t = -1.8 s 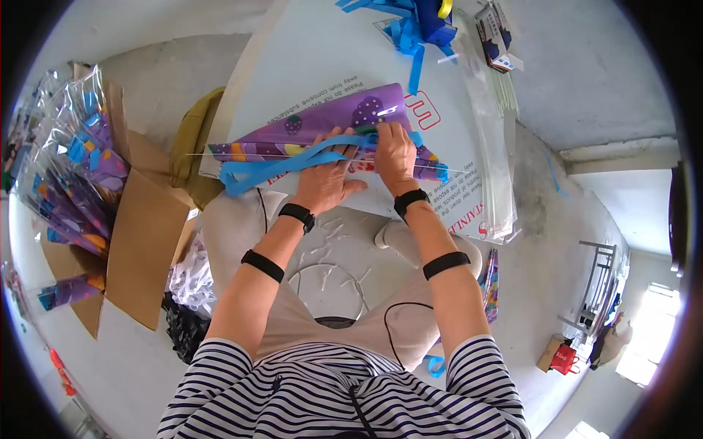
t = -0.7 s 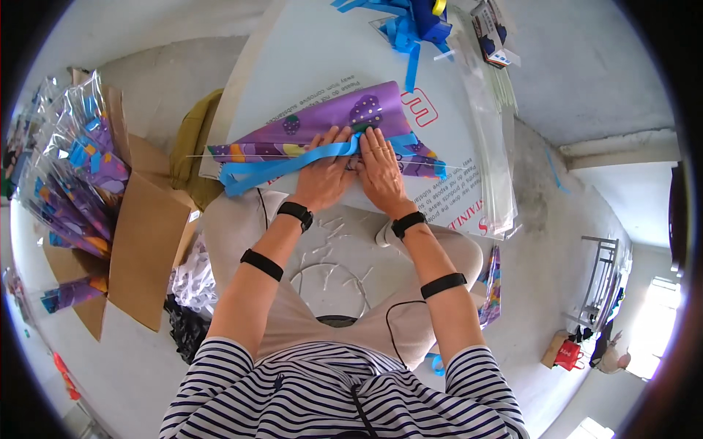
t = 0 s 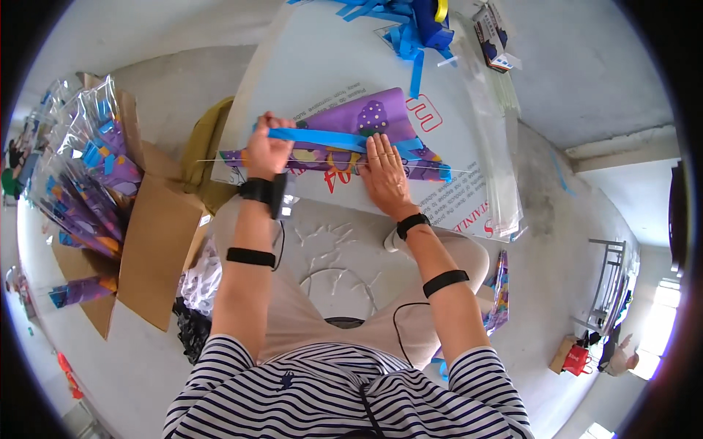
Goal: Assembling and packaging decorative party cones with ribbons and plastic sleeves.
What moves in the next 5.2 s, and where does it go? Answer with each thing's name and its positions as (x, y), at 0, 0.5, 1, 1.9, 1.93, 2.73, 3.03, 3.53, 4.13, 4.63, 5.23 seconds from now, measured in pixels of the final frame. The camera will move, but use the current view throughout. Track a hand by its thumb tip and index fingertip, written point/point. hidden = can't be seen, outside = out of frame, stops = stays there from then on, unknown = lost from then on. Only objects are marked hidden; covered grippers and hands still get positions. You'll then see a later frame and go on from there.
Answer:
blue ribbon tail: (313, 136) (287, 128) (283, 133) (298, 140) (297, 139) (304, 141) (308, 144) (306, 144) (346, 152) (342, 145) (343, 144)
left hand: (262, 112)/(268, 116) (193, 103)/(196, 105) (177, 117)/(190, 112) (271, 135)/(272, 141) (268, 135)/(270, 141) (267, 134)/(258, 128) (272, 150)/(256, 142) (259, 147)/(251, 137) (351, 133)/(351, 130) (313, 150)/(313, 143) (320, 146)/(317, 145)
right hand: (362, 166)/(371, 138) (364, 167)/(369, 142) (364, 168)/(369, 141) (364, 166)/(364, 144) (363, 166)/(364, 143) (364, 168)/(364, 144) (364, 168)/(365, 144) (365, 168)/(366, 145) (357, 167)/(357, 147) (364, 171)/(360, 145) (365, 170)/(362, 144)

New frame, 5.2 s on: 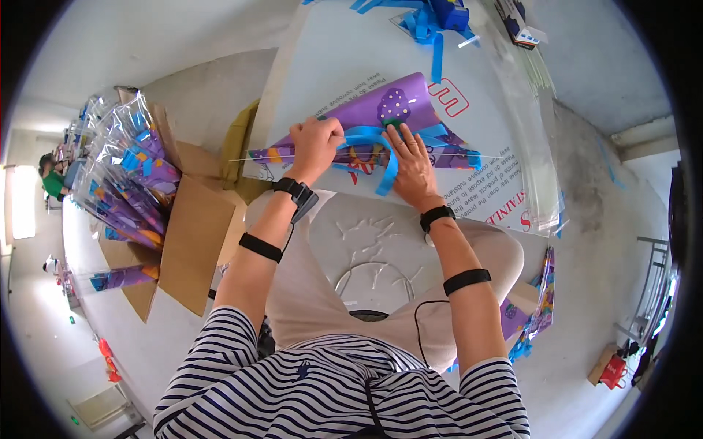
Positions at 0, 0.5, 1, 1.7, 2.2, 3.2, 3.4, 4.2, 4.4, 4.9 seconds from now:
blue ribbon tail: (365, 135) (372, 140) (374, 140) (378, 132) (390, 139) (385, 134) (383, 133) (393, 125) (401, 123) (405, 122)
left hand: (342, 139)/(338, 138) (348, 133)/(353, 132) (349, 139)/(361, 133) (351, 143)/(361, 136) (350, 140)/(360, 136) (363, 152)/(361, 138) (361, 148)/(358, 139) (356, 125)/(357, 126) stops
right hand: (391, 160)/(385, 133) (395, 161)/(385, 133) (396, 159)/(386, 132) (395, 134)/(392, 122) (425, 162)/(425, 148) (417, 155)/(412, 140) (417, 146)/(415, 140) (427, 126)/(433, 120) (432, 124)/(438, 117) (433, 127)/(434, 115)

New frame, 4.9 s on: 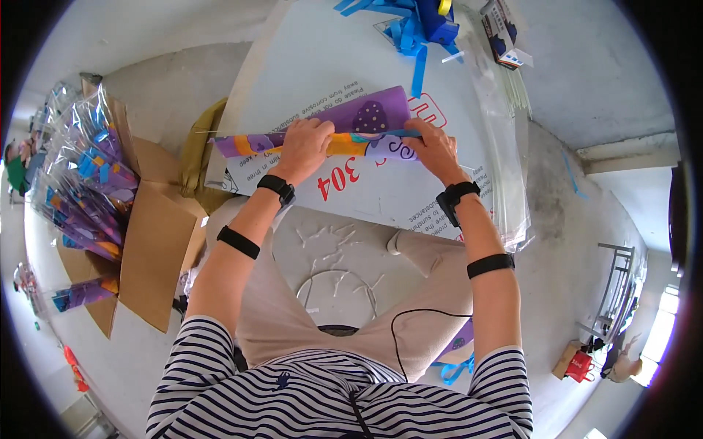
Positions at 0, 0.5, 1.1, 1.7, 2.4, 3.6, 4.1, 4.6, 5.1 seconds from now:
purple patterned cone sheet: (349, 134) (350, 132) (348, 134) (341, 135) (334, 135) (338, 127) (338, 123) (338, 122) (344, 121)
left hand: (328, 135)/(326, 136) (329, 135)/(326, 135) (328, 136)/(327, 135) (328, 141)/(320, 135) (264, 134)/(259, 133) (303, 144)/(303, 129) (303, 120)/(297, 118) (300, 120)/(293, 117) (331, 106)/(325, 96)
right hand: (407, 141)/(409, 129) (405, 142)/(409, 141) (406, 143)/(419, 145) (409, 146)/(405, 141) (391, 159)/(396, 144) (399, 147)/(401, 141) (395, 127)/(407, 123) (368, 139)/(378, 110) (354, 151)/(362, 117)

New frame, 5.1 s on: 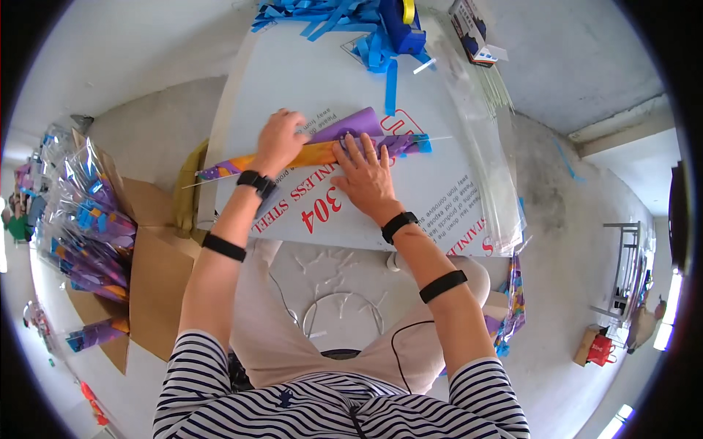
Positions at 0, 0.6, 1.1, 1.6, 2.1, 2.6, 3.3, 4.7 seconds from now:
purple patterned cone sheet: (322, 149) (322, 158) (314, 159) (322, 161) (527, 156) (616, 271) (530, 286) (452, 389)
clear plastic sleeve: hidden hidden hidden hidden hidden hidden (481, 160) (421, 207)
left hand: (306, 136)/(300, 127) (344, 147)/(340, 145) (350, 160)/(343, 157) (347, 147)/(342, 138) (642, 74)/(626, 54) (641, 220)/(642, 209) (487, 192)/(480, 191) (426, 263)/(424, 263)
right hand: (334, 179)/(338, 144) (335, 182)/(338, 157) (371, 162)/(370, 150) (367, 171)/(369, 155) (596, 91)/(557, 67) (658, 235)/(647, 229) (537, 276)/(533, 280) (452, 393)/(457, 400)

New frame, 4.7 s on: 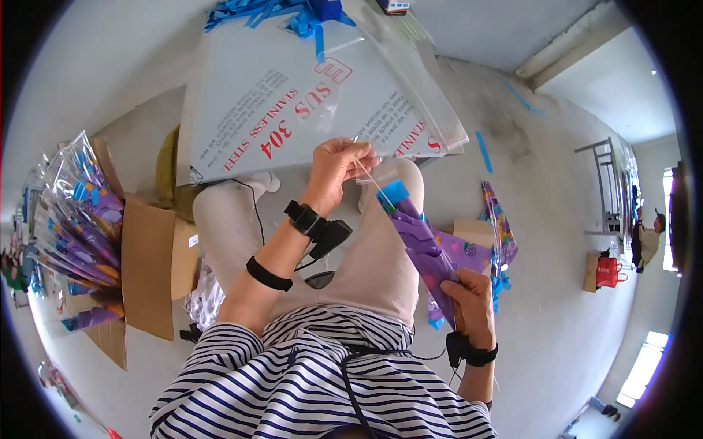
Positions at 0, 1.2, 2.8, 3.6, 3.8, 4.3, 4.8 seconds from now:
purple patterned cone sheet: (442, 280) (438, 278) (426, 284) (415, 269) (407, 257) (399, 242) (403, 236)
clear plastic sleeve: (346, 99) (371, 114) (365, 131) (366, 156) (368, 152) (371, 152) (380, 151)
left hand: (366, 145)/(366, 149) (378, 156)/(383, 160) (383, 216)/(399, 186) (385, 216)/(390, 206) (395, 187)/(402, 183) (400, 218)/(402, 196) (396, 217)/(400, 206)
right hand: (444, 286)/(452, 293) (437, 283)/(447, 290) (426, 289)/(422, 286) (418, 265)/(420, 258) (408, 252)/(410, 246) (402, 233)/(403, 227) (403, 228)/(412, 212)

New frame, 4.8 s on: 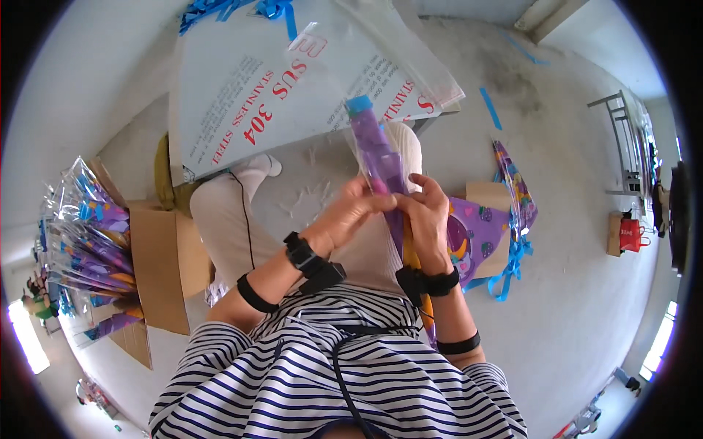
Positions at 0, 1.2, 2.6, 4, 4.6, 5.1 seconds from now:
purple patterned cone sheet: (398, 209) (281, 119) (229, 96) (236, 104) (214, 98) (218, 98)
clear plastic sleeve: (360, 121) (251, 91) (224, 93) (236, 104) (214, 98) (218, 98)
left hand: (387, 189)/(391, 177) (286, 113)/(308, 114) (263, 120)/(276, 118) (280, 135)/(293, 142) (272, 138)/(280, 142) (279, 146)/(279, 154)
right hand: (397, 200)/(407, 182) (334, 186)/(332, 196) (301, 157)/(298, 162) (318, 163)/(315, 165) (297, 137)/(293, 133) (320, 142)/(323, 146)

